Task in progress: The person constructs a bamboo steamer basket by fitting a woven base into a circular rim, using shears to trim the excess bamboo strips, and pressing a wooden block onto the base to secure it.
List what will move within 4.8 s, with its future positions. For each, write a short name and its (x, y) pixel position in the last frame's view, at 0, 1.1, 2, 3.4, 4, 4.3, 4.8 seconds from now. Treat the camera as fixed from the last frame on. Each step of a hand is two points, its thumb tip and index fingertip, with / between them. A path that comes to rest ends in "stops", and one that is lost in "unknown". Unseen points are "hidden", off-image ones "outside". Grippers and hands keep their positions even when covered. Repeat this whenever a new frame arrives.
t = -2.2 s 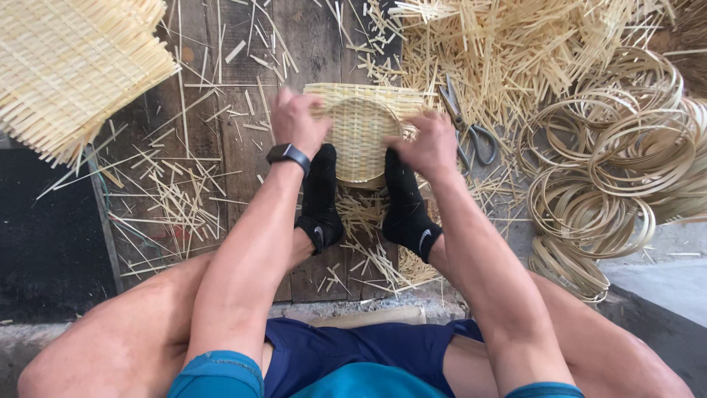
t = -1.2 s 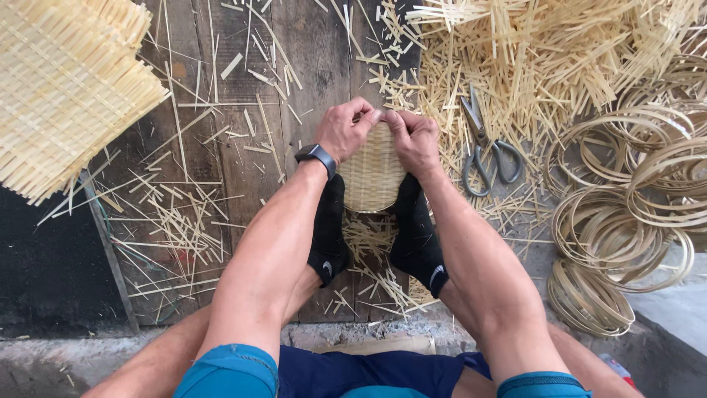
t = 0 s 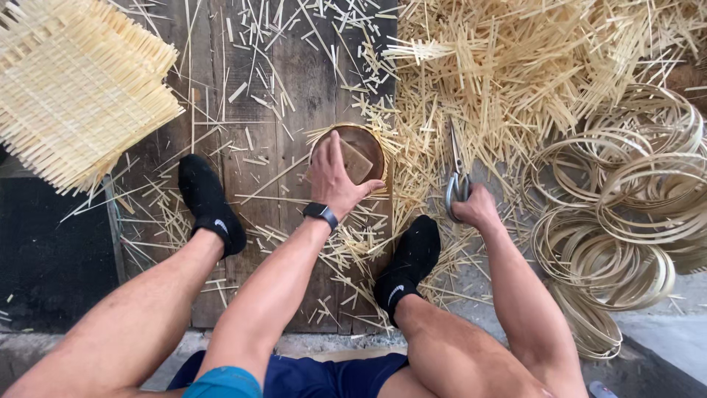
metal shears: (458, 177) (424, 193) (413, 175) (426, 175) (419, 172) (426, 176) (419, 166)
round wooden mold with block handle: (350, 158) (354, 175) (359, 180) (362, 175) stops
woven bamboo base: (381, 146) (324, 159) (353, 145) (380, 139) hidden hidden hidden
bamboo rim ring: (349, 159) (354, 174) (358, 179) (362, 175) stops
left hand: (378, 180)/(333, 131) (376, 202)/(362, 156) (350, 200)/(370, 152) (379, 203)/(359, 148) (357, 205)/(378, 155) (384, 202)/(375, 156) (374, 205)/(384, 179)
right hand: (457, 204)/(465, 198) (423, 209)/(448, 198) (418, 189)/(441, 175) (441, 192)/(454, 180) (420, 190)/(445, 169) (428, 192)/(452, 179) (423, 185)/(449, 167)

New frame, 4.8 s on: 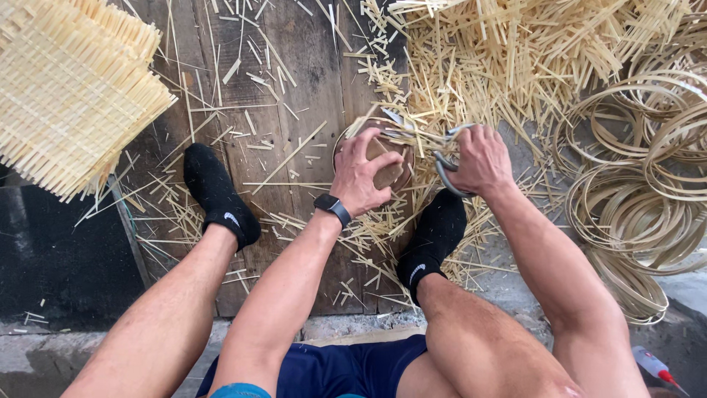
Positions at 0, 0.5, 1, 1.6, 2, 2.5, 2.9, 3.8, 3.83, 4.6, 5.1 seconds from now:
metal shears: (433, 142) (434, 144) (498, 129) (501, 120) stops
round wooden mold with block handle: (373, 158) (380, 163) (377, 162) (384, 169) (383, 171) (381, 160) (406, 172) (407, 203) (407, 202) (365, 166) (348, 160)
woven bamboo base: hidden hidden hidden hidden hidden hidden (391, 151) (328, 123) (326, 115) hidden hidden
bamboo rim ring: (373, 158) (379, 163) (377, 162) (384, 170) (383, 171) (381, 159) (392, 154) (328, 123) (326, 115) hidden hidden
left hand: (386, 188)/(395, 159) (385, 191)/(399, 151) (364, 120)/(351, 114) (365, 131)/(356, 123) (349, 168)/(346, 162) (363, 182)/(367, 180) (373, 177)/(370, 161) (301, 85)/(302, 100) (293, 70)/(296, 85) (350, 144)/(351, 142) (120, 149)/(75, 126)
right hand: (439, 161)/(467, 138) (441, 163)/(471, 139) (486, 159)/(517, 134) (418, 156)/(416, 159) (418, 170)/(421, 174) (411, 179)/(407, 179) (421, 174)/(418, 157) (419, 202)/(414, 180) (419, 201)/(415, 180) (417, 154)/(392, 142) (408, 177)/(400, 178)

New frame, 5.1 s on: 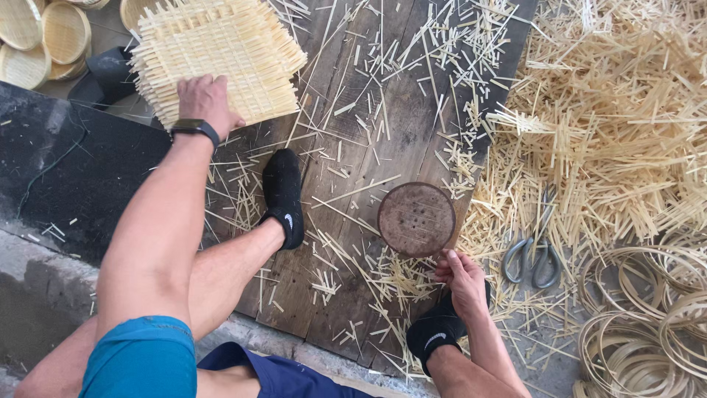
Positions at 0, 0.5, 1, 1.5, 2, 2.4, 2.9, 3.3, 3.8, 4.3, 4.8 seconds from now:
woven bamboo base: (219, 63) (367, 85) (429, 220) stops
bamboo rim ring: hidden hidden hidden hidden outside outside (495, 308) (458, 299) (466, 215) (440, 246) (436, 202)
left hand: (241, 121)/(222, 89) (351, 135)/(365, 124) (385, 205)/(374, 186) (389, 210)/(385, 194) (346, 159)/(321, 127) (490, 222)/(491, 182) (489, 233)/(493, 240) (443, 169)/(445, 235) (410, 163)/(425, 175) (446, 188)/(432, 201) (401, 181)/(402, 172)
right hand: (452, 253)/(443, 251) (485, 237)/(463, 232) (451, 239)/(455, 230) (561, 270)/(573, 270) (693, 332)/outside outside (520, 263)/(533, 248) (454, 246)/(458, 247) (548, 209)/(514, 215) (493, 202)/(491, 233) (478, 216)/(483, 208)

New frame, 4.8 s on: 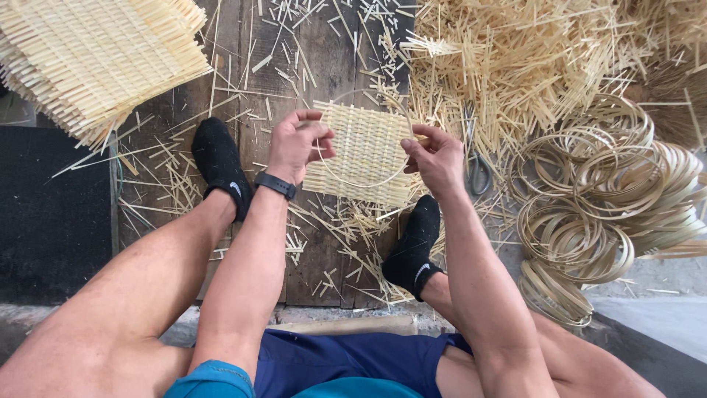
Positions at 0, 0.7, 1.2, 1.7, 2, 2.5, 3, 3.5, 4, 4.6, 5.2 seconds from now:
metal shears: (474, 158) (474, 158) (474, 158) (474, 158) (474, 158) (474, 158) (474, 158) (474, 158) (454, 164) (430, 183) (411, 167)
round wooden mold with block handle: hidden hidden hidden hidden hidden hidden hidden hidden (349, 165) (371, 159) (370, 163)
woven bamboo base: (362, 155) (362, 155) (362, 155) (362, 155) (353, 150) (377, 138) (359, 157) (376, 131) (386, 148) (386, 121) (365, 126)
bamboo rim ring: (362, 138) (355, 157) (357, 157) (356, 159) (350, 155) (367, 152) (358, 163) (368, 136) (348, 165) (369, 158) (369, 162)
left hand: (323, 124)/(323, 117) (318, 149)/(315, 141) (320, 152)/(314, 146) (320, 156)/(314, 151) (339, 128)/(333, 118) (365, 121)/(365, 120) (361, 116)/(359, 122) (365, 144)/(363, 120) (359, 191)/(339, 156) (374, 189)/(381, 138) (365, 187)/(379, 139)
right hand: (404, 141)/(407, 133) (393, 155)/(398, 152) (393, 154)/(399, 151) (391, 158)/(397, 153) (346, 189)/(358, 141) (332, 197)/(335, 153) (374, 124)/(370, 130) (530, 141)/(530, 156) (442, 195)/(464, 181) (427, 196)/(448, 186) (412, 181)/(434, 171)

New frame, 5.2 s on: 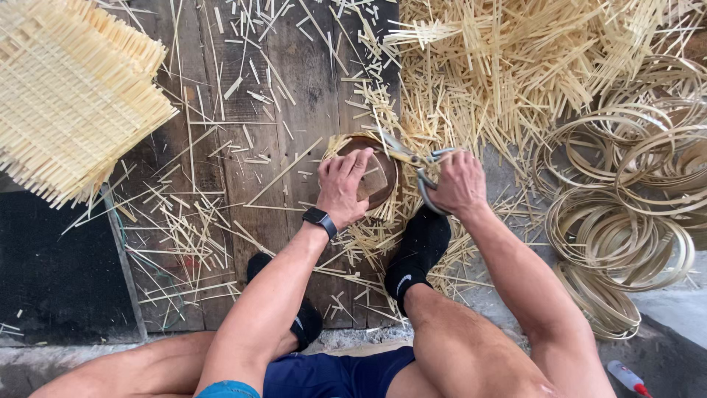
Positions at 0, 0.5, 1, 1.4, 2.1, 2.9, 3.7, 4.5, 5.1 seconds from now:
metal shears: (419, 163) (414, 161) (418, 155) (423, 159) (419, 159) (430, 159) (428, 157) (477, 141) (469, 141)
round wooden mold with block handle: (363, 174) (362, 174) (361, 164) (361, 170) (364, 170) (355, 162) (359, 163) (362, 169) (375, 178)
woven bamboo base: (345, 142) (355, 138) (328, 145) (339, 134) (328, 145) (373, 122) hidden hidden hidden
left hand: (364, 199)/(368, 147) (372, 202)/(383, 162) (370, 193)/(371, 147) (356, 201)/(378, 159) (369, 193)/(361, 139) (375, 194)/(371, 147) (371, 197)/(378, 145) (347, 124)/(342, 128) (365, 134)/(360, 129)
right hand: (421, 180)/(446, 163) (422, 177)/(444, 154) (425, 170)/(449, 156) (434, 170)/(453, 154) (420, 172)/(445, 154) (440, 171)/(459, 161) (443, 173)/(458, 169) (457, 174)/(475, 151) (405, 173)/(411, 171)

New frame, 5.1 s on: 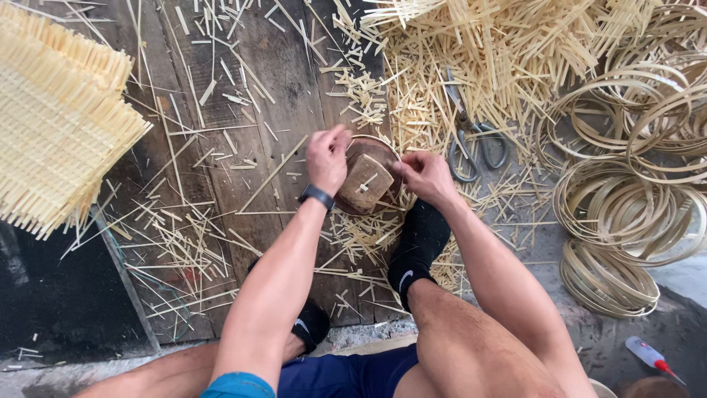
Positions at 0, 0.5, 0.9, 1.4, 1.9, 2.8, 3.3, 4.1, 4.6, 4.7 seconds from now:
round wooden mold with block handle: (366, 177) (361, 175) (361, 166) (382, 192) (389, 200) (391, 198) (346, 186) (336, 155) (335, 149) (335, 149)
woven bamboo base: hidden hidden hidden (368, 171) (309, 169) hidden hidden hidden hidden hidden
bamboo rim ring: (366, 175) (361, 175) (361, 166) (370, 173) (309, 169) hidden hidden hidden hidden hidden
left hand: (350, 132)/(345, 126) (327, 169)/(324, 162) (340, 190)/(348, 187) (366, 188)/(357, 161) (266, 152)/(289, 161) (197, 13)/(233, 46) (322, 164)/(319, 158) (270, 171)/(278, 133) (271, 190)/(281, 159) (275, 193)/(285, 164)
right hand: (396, 168)/(402, 165) (396, 176)/(397, 178) (392, 184)/(392, 187) (381, 182)/(382, 176) (413, 201)/(393, 197) (418, 199)/(397, 196) (379, 169)/(367, 167) (374, 179)/(367, 178) (391, 174)/(387, 177) (394, 173)/(388, 177)

